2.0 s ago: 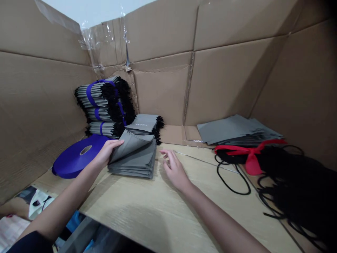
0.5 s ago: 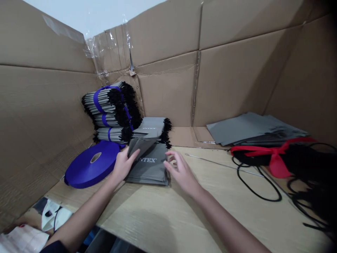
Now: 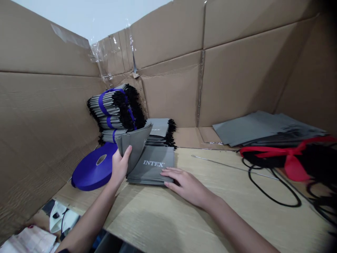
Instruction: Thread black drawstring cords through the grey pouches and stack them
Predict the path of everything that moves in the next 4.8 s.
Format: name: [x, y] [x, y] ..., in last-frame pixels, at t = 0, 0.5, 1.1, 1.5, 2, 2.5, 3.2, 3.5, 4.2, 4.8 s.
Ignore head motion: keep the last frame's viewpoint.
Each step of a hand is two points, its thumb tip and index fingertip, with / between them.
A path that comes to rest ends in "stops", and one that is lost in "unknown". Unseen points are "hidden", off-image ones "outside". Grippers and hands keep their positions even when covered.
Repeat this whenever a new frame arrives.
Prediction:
thick stack of grey pouches: [145, 158] [154, 162] [157, 163] [155, 162] [141, 155] [138, 154] [154, 161] [154, 160] [146, 156] [153, 163]
left hand: [131, 146]/[130, 142] [149, 163]/[151, 155] [158, 182]/[161, 165] [145, 160]/[144, 154] [127, 148]/[124, 147] [122, 146]/[119, 144] [149, 167]/[153, 160] [150, 169]/[154, 156] [138, 155]/[134, 149] [152, 174]/[157, 165]
right hand: [165, 182]/[159, 175] [165, 187]/[159, 175] [162, 171]/[165, 174] [176, 161]/[172, 151] [168, 184]/[164, 177] [168, 182]/[164, 178] [167, 171]/[168, 174] [165, 164]/[164, 165] [172, 174]/[176, 182] [175, 171]/[175, 172]

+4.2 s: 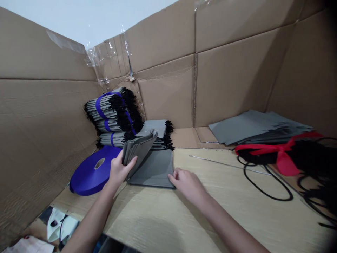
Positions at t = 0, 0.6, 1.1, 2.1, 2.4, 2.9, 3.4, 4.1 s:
thick stack of grey pouches: [145, 158] [152, 164] [151, 166] [162, 158] [166, 157] [173, 159] [186, 157] [186, 144]
left hand: [136, 157]/[132, 152] [151, 175]/[155, 166] [158, 193]/[157, 168] [145, 164]/[138, 151] [150, 155]/[133, 145] [161, 154]/[154, 152] [172, 160]/[167, 158] [172, 148]/[150, 132]
right hand: [171, 175]/[175, 182] [174, 172]/[173, 172] [179, 168]/[178, 169] [178, 163]/[174, 148] [183, 159]/[181, 142] [188, 155]/[191, 143] [202, 160]/[203, 148] [206, 146]/[200, 134]

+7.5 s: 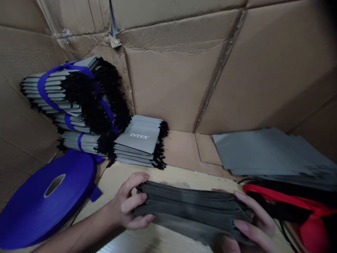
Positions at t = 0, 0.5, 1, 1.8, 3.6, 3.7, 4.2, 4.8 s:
thick stack of grey pouches: [191, 212] [185, 208] [179, 207] [184, 205] [168, 208] [160, 202] [141, 187] [123, 174]
left hand: [148, 214]/[145, 201] [146, 207]/[146, 195] [155, 221]/[147, 171] [155, 207]/[145, 174] unknown
right hand: [224, 222]/[240, 226] [222, 223]/[232, 222] [220, 240]/[239, 191] [214, 216]/[237, 201] [216, 231]/[236, 216] [230, 202]/[269, 193] [274, 168]/[298, 165] [273, 165]/[285, 163]

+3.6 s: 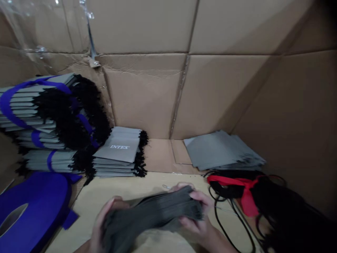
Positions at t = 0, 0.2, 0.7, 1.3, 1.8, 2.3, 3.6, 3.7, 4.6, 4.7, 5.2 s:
thick stack of grey pouches: [152, 214] [145, 210] [127, 199] [110, 189] stops
right hand: [183, 213]/[193, 196] [191, 189]/[208, 174] [222, 160]/[235, 156] [222, 158]/[228, 156] [225, 166]/[227, 157] [232, 164]/[237, 152] [230, 163]/[236, 154] [228, 165]/[233, 155] [226, 169]/[224, 156] [226, 170]/[223, 156] [226, 171]/[221, 156]

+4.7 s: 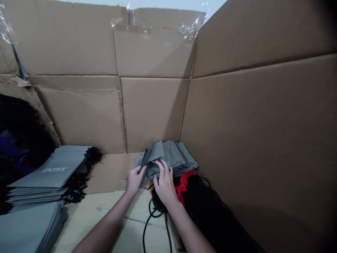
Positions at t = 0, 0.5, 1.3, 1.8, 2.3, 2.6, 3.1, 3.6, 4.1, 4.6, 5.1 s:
thin stack of grey INTEX pouches: [149, 155] [151, 155] [147, 153] [152, 155] [152, 156] [152, 157] [156, 156] [144, 151] [152, 157] [151, 157] [148, 153]
left hand: [146, 167]/[145, 173] [147, 167]/[143, 174] [144, 165]/[143, 163] [147, 168]/[150, 164] [145, 170]/[148, 164] [147, 171]/[149, 165] [153, 177]/[151, 164] [140, 168]/[144, 160] [151, 174]/[154, 168] [146, 173]/[155, 164] [145, 167]/[146, 166]
right hand: [159, 175]/[156, 163] [160, 177]/[156, 162] [173, 170]/[175, 158] [159, 173]/[166, 162] [167, 172]/[161, 165] [170, 173]/[162, 162] [167, 169]/[159, 166] [163, 169]/[170, 160] [162, 169]/[160, 165] [160, 174]/[163, 162] [167, 175]/[168, 161]

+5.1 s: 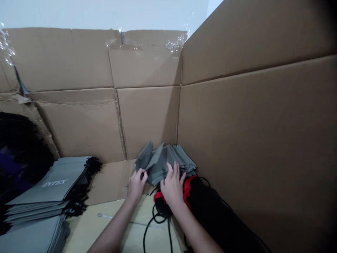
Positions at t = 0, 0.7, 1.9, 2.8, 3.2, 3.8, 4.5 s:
thin stack of grey INTEX pouches: [147, 158] [149, 161] [148, 158] [152, 160] [153, 159] [137, 181] outside
left hand: [145, 173]/[146, 172] [150, 174]/[151, 170] [146, 172]/[145, 175] [151, 176]/[152, 174] [153, 174]/[152, 174] [105, 203]/[113, 202] outside
right hand: [167, 179]/[167, 165] [159, 184]/[156, 168] [164, 181]/[164, 169] [162, 183]/[160, 166] [163, 186]/[160, 167] [153, 176]/[156, 154] outside/[105, 236]

